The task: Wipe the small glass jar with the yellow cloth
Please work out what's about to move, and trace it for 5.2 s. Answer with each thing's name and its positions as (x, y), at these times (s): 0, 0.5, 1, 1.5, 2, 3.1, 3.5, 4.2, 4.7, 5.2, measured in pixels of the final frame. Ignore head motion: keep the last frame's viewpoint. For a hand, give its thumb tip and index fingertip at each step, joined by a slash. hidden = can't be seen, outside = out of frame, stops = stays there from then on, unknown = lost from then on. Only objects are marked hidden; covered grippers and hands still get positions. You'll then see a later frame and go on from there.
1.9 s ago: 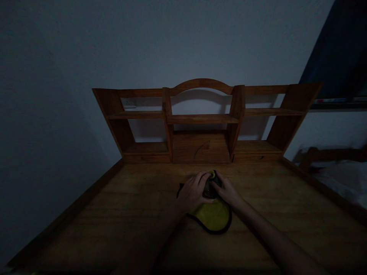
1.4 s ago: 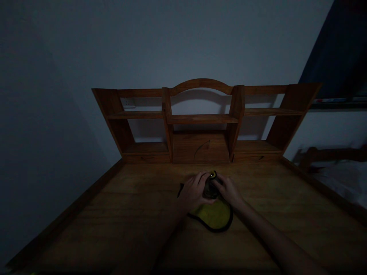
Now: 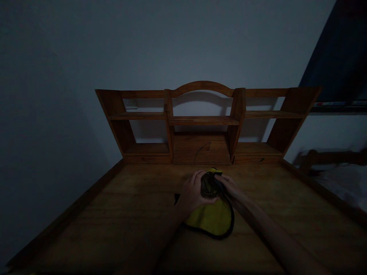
right hand: (215, 176)/(212, 176) (215, 181)/(211, 175) (217, 183)/(212, 176) (216, 178)/(212, 176) (215, 180)/(211, 175) (211, 183)/(208, 179) (212, 183)/(210, 185) (211, 184)/(210, 188) (210, 184)/(207, 184) (210, 182)/(208, 183)

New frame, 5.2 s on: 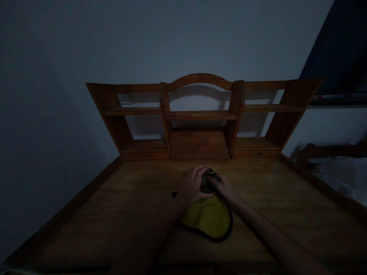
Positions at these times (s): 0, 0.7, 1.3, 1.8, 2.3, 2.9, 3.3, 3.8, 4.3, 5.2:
yellow cloth with black edging: (210, 212) (211, 211) (211, 210) (213, 210) (210, 208) (209, 209) (210, 204) (201, 205) (204, 207) (202, 204)

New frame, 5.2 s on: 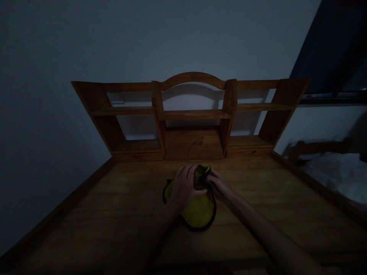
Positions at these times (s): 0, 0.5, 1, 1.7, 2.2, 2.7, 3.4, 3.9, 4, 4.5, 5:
small glass jar: (200, 178) (202, 181) (204, 182) (203, 183) (203, 182) (202, 182) (203, 178) (199, 175) (197, 174) (197, 172) (195, 171)
yellow cloth with black edging: (196, 204) (198, 205) (199, 206) (200, 207) (200, 206) (199, 205) (197, 198) (196, 197) (196, 196) (199, 200) (201, 197)
left hand: (206, 188)/(199, 167) (207, 191)/(201, 169) (209, 193)/(204, 169) (209, 192)/(205, 169) (208, 190)/(203, 168) (207, 189)/(204, 168) (201, 182)/(204, 167) (200, 180)/(198, 164) (199, 178)/(195, 163) (202, 179)/(194, 160) (201, 180)/(191, 161)
right hand: (206, 179)/(202, 171) (205, 179)/(203, 173) (205, 177)/(203, 175) (205, 177)/(202, 173) (205, 179)/(201, 175) (205, 176)/(201, 177) (204, 176)/(199, 171) (205, 173)/(200, 173) (203, 176)/(200, 170) (205, 174)/(201, 168) (206, 171)/(203, 171)

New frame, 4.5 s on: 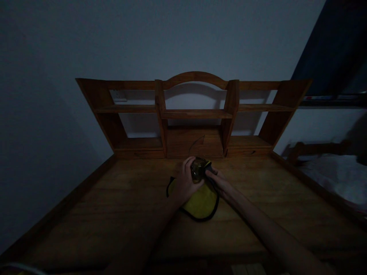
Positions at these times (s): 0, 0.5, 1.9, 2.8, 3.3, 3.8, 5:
small glass jar: (198, 170) (196, 170) (200, 175) (197, 173) (196, 172) (201, 179) (201, 178)
left hand: (203, 177)/(195, 159) (202, 178)/(192, 159) (204, 185)/(198, 163) (201, 182)/(195, 161) (202, 179)/(193, 160) (205, 189)/(205, 168) (203, 186)/(204, 164)
right hand: (206, 172)/(202, 167) (207, 170)/(204, 170) (210, 182)/(203, 172) (207, 177)/(204, 173) (205, 174)/(202, 172) (202, 180)/(200, 175) (204, 174)/(201, 171)

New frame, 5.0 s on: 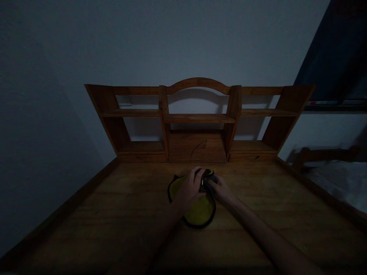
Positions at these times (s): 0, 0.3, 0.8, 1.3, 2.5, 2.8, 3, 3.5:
small glass jar: (204, 183) (204, 185) (204, 185) (204, 184) (201, 179) stops
left hand: (205, 191)/(206, 169) (206, 193)/(206, 170) (206, 193)/(206, 169) (206, 193)/(206, 170) (205, 187)/(201, 167) (206, 185)/(195, 165) stops

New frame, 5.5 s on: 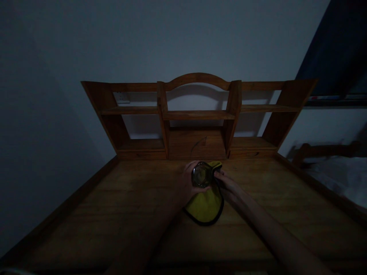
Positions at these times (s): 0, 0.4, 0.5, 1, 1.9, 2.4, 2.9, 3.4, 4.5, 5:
left hand: (209, 188)/(198, 162) (208, 187)/(201, 164) (208, 187)/(200, 164) (210, 186)/(198, 162) (209, 186)/(196, 161) (209, 185)/(197, 159) (209, 185)/(199, 162) (208, 188)/(204, 165) (207, 189)/(207, 167) (207, 184)/(198, 163)

